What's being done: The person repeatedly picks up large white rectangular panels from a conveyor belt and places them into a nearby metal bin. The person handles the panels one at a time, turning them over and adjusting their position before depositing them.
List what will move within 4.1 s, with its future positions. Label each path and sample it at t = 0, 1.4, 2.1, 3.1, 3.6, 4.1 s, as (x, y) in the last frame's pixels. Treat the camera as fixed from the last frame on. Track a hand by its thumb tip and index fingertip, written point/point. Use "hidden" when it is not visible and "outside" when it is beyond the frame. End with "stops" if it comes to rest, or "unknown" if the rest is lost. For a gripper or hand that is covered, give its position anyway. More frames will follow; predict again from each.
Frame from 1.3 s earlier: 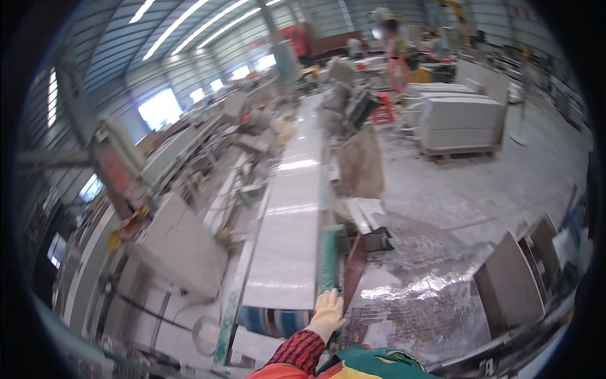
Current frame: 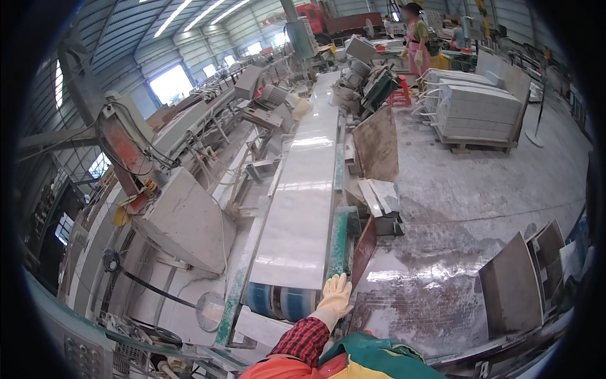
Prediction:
white rectangular stone panel: hidden outside (529, 362) (418, 276) (419, 280) (427, 272)
left hand: (351, 306)/(350, 282) (347, 298)/(344, 275) (386, 282)/(384, 266) (412, 266)/(419, 268) (414, 269)/(419, 269) (423, 272)/(428, 263)
right hand: outside outside (507, 364)/(518, 366) (431, 292)/(445, 267) (444, 259)/(456, 242) (436, 290)/(435, 277)

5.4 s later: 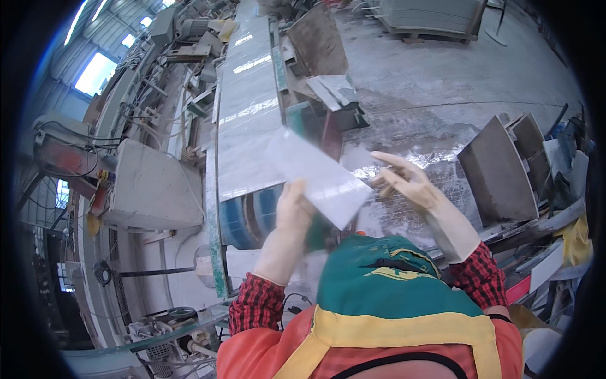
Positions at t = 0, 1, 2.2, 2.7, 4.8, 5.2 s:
white rectangular stone panel: (317, 176) (258, 202) (256, 199) (258, 194) (256, 187) (256, 187)
white rectangular stone panel: (546, 265) (546, 265) (546, 265) (546, 265) hidden (463, 185)
left hand: (300, 181)/(305, 173) (253, 211)/(250, 209) (249, 205)/(252, 202) (256, 210)/(260, 216) (328, 191)/(333, 201) (366, 186)/(369, 190)
right hand: (386, 175)/(377, 156) (436, 200)/(433, 191) (432, 207)/(430, 199) (441, 216)/(440, 210) (535, 265)/(536, 264) (457, 215)/(464, 190)

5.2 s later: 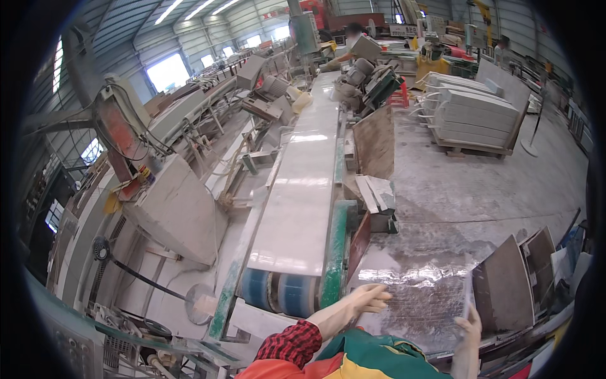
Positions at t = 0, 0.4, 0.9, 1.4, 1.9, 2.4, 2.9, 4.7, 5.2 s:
white rectangular stone panel: (467, 298) (356, 271) (284, 283) (281, 282) (280, 279) (280, 278) (280, 276) (283, 268) (283, 268)
left hand: (385, 286)/(386, 290) (359, 278)/(364, 271) (278, 285)/(281, 279) (276, 287)/(275, 281) (273, 284)/(275, 280) (270, 282)/(275, 279) (269, 277)/(276, 277) (342, 291)/(341, 295) (340, 295)/(340, 299)
right hand: (456, 322)/(467, 302) (378, 314)/(377, 283) (435, 315)/(440, 302) (434, 326)/(439, 313) (434, 330)/(438, 319) (432, 334)/(436, 324) (428, 337)/(433, 326) unknown

